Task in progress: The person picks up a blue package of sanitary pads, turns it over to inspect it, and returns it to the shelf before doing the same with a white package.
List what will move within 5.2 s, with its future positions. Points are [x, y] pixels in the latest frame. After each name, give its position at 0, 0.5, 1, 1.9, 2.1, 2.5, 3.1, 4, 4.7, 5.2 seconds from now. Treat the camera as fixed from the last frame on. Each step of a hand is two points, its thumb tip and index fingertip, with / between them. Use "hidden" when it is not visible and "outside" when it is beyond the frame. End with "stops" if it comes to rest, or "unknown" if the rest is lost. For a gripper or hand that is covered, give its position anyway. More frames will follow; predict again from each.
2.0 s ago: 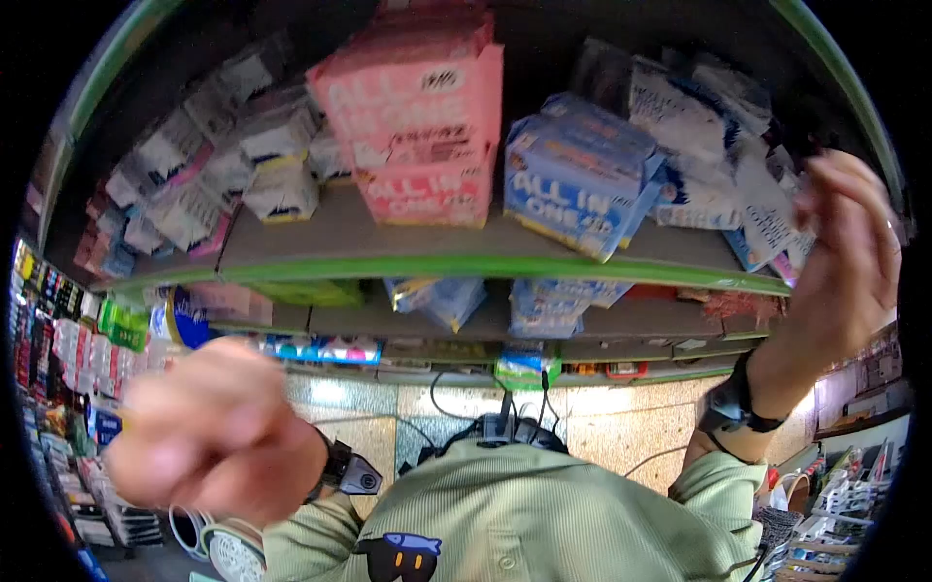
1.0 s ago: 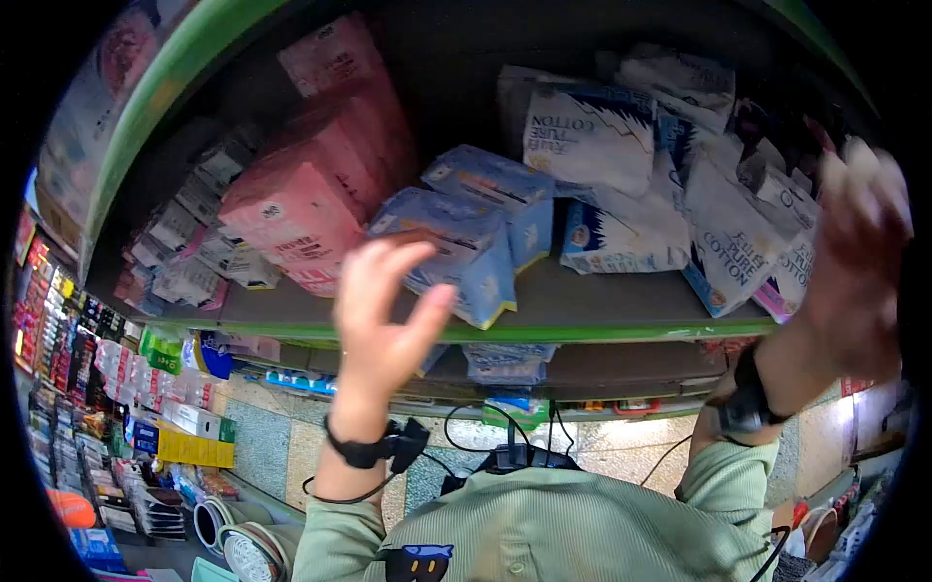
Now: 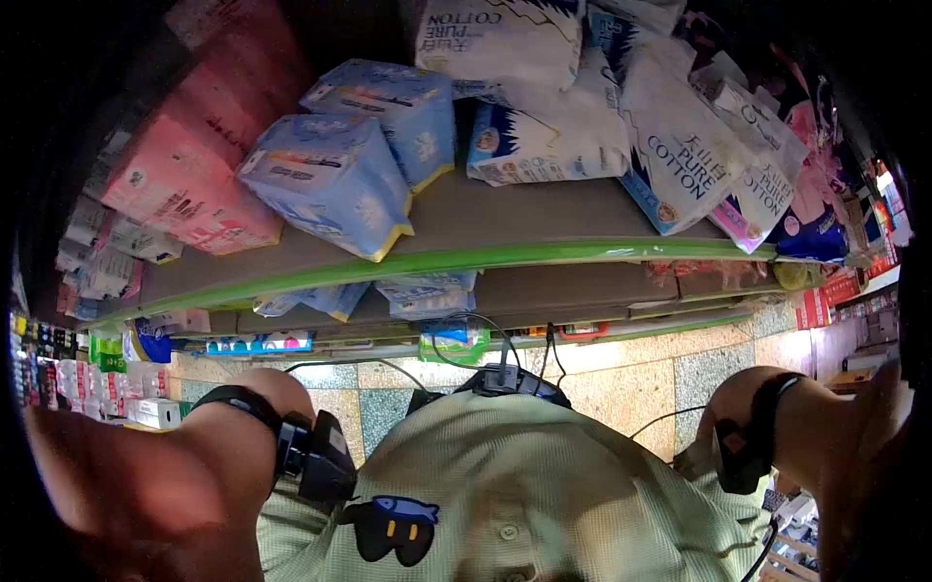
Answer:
blue ALL IN ONE sanitary pad pack: [328, 182] [328, 182] [328, 182] [328, 182] [328, 182] [328, 182] [328, 182] [328, 182] [325, 191] [372, 375]

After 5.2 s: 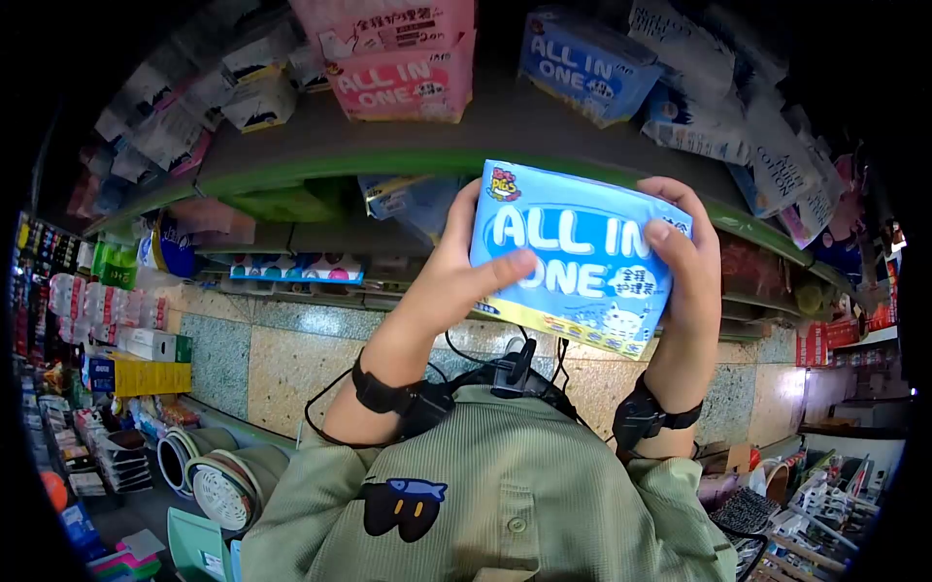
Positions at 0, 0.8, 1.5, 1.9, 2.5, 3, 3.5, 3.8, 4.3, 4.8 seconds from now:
blue ALL IN ONE sanitary pad pack: [575, 259] [407, 255] [447, 266] [478, 276] [496, 291] [502, 298] [633, 39] outside outside [512, 2]
left hand: [525, 251]/[495, 183] [412, 246]/[502, 242] [323, 276]/[374, 205] [333, 288]/[386, 194] [358, 295]/[413, 201] [447, 216]/[525, 214] [508, 216]/[533, 205] [536, 200]/[545, 176] [517, 159]/[517, 141] [514, 157]/[510, 142]
right hand: [658, 223]/[640, 189] [464, 364]/[499, 189] [500, 389]/[539, 247] [502, 448]/[583, 260] [508, 456]/[581, 303] [555, 336]/[525, 222] [679, 69]/[689, 2] outside outside [537, 3]/outside

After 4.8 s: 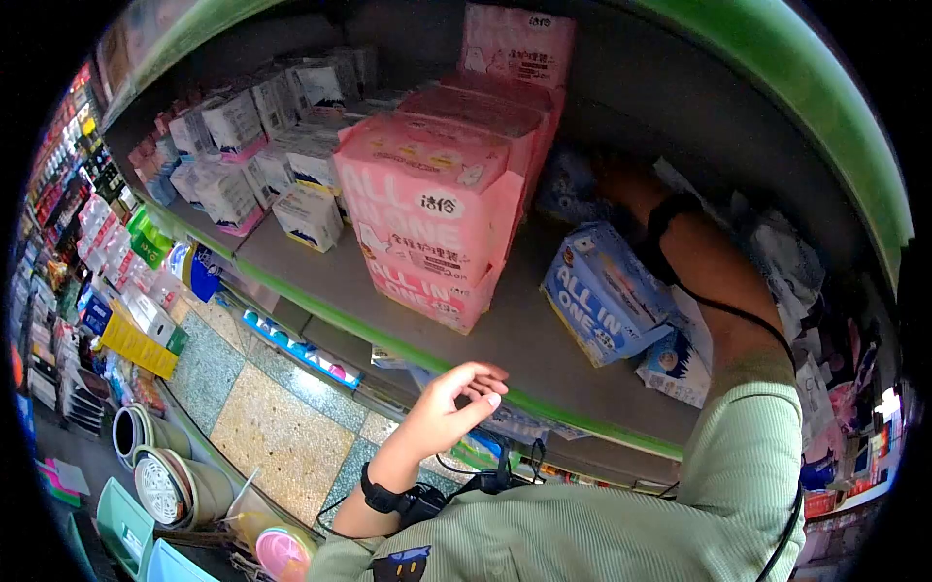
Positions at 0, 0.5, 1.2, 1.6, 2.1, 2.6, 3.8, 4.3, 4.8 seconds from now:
blue ALL IN ONE sanitary pad pack: [571, 185] [585, 202] stops
blue ALL IN ONE sanitary pad pack: [607, 294] [605, 298] [535, 459] [433, 408] [440, 422] [459, 441] [642, 169] [600, 139] [592, 141]
left hand: [496, 400]/[501, 379] [487, 414]/[499, 393] [482, 528]/[456, 487] [328, 428]/[397, 390] [346, 492]/[401, 418] [339, 458]/[416, 406] [436, 404]/[473, 421] [425, 377]/[458, 383] [399, 392]/[424, 400]
right hand: [593, 193]/[600, 149] [596, 309]/[616, 241] [648, 428]/[579, 413] [521, 538]/[586, 439] [463, 543]/[555, 440] [454, 531]/[501, 500] [654, 176]/[666, 100] [590, 130]/[592, 86] [609, 151]/[605, 99]

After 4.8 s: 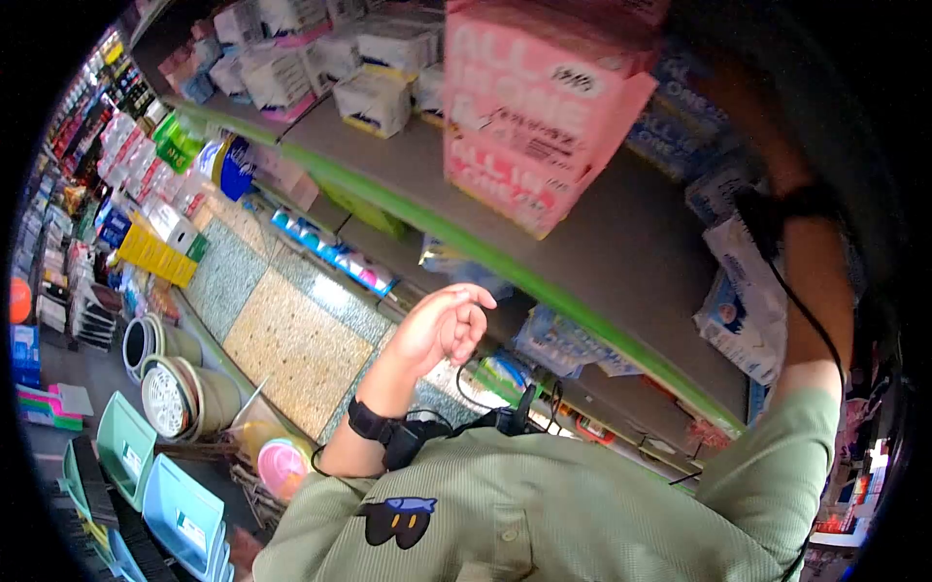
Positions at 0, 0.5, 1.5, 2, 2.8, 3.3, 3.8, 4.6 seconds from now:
blue ALL IN ONE sanitary pad pack: [684, 84] [686, 79] [652, 164] [659, 166] stops
blue ALL IN ONE sanitary pad pack: [449, 260] [449, 260] [449, 260] [449, 260] [464, 258] [395, 347] [464, 393] [512, 467]
left hand: [462, 290]/[488, 304] [409, 311]/[426, 315] [424, 298]/[440, 301] [396, 304]/[412, 305] [441, 219]/[447, 233] [340, 343]/[364, 342] [401, 410]/[409, 343] [439, 438]/[451, 446]
right hand: [701, 98]/[704, 51] [706, 110]/[721, 67] [656, 177]/[658, 125] [667, 169]/[672, 130] [602, 459]/[620, 447] [563, 440]/[575, 428] [499, 451]/[530, 380] [560, 525]/[609, 488]

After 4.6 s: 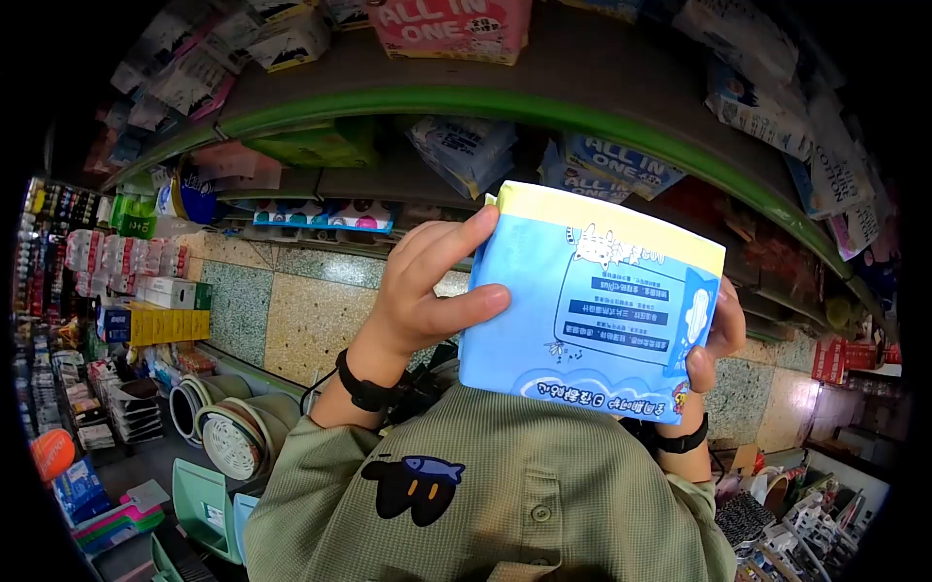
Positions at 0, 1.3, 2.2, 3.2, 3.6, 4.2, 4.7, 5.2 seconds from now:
blue ALL IN ONE sanitary pad pack: [594, 303] [639, 315] [609, 160] [591, 2] [608, 39] stops
blue ALL IN ONE sanitary pad pack: [623, 163] [623, 163] [623, 163] [623, 163] [623, 163] [628, 167] [637, 230] [589, 250]
left hand: [492, 297]/[509, 285] [576, 430]/[582, 375] [566, 229]/[531, 135] [442, 217]/[443, 202] [443, 190]/[448, 183] [591, 161]/[580, 144] [567, 266]/[559, 184] [502, 252]/[499, 201]
right hand: [680, 358]/[714, 289] [653, 317]/[684, 253] [661, 230]/[658, 62] [568, 2]/outside [671, 246]/[671, 239] [652, 186]/[670, 165] [634, 286]/[684, 227] [601, 372]/[660, 255]

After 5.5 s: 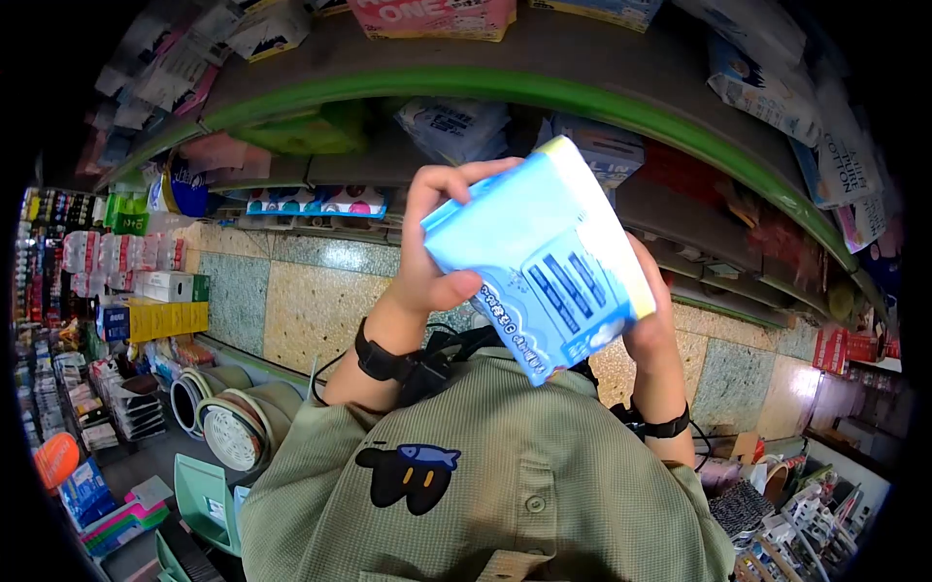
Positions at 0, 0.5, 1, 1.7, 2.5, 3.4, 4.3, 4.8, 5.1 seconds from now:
blue ALL IN ONE sanitary pad pack: [539, 262] [550, 279] [606, 236] [603, 247] [568, 204] [600, 12] stops
left hand: [484, 281]/[472, 188] [491, 276]/[503, 185] [512, 327]/[486, 186] [563, 326]/[579, 249] [479, 195]/[535, 180] unknown
right hand: [623, 335]/[612, 220] [620, 340]/[607, 229] [693, 237]/[640, 210] [699, 196]/[643, 175] [601, 280]/[628, 127] [606, 19]/outside [597, 5]/outside [637, 185]/[659, 184] [614, 190]/[631, 175]

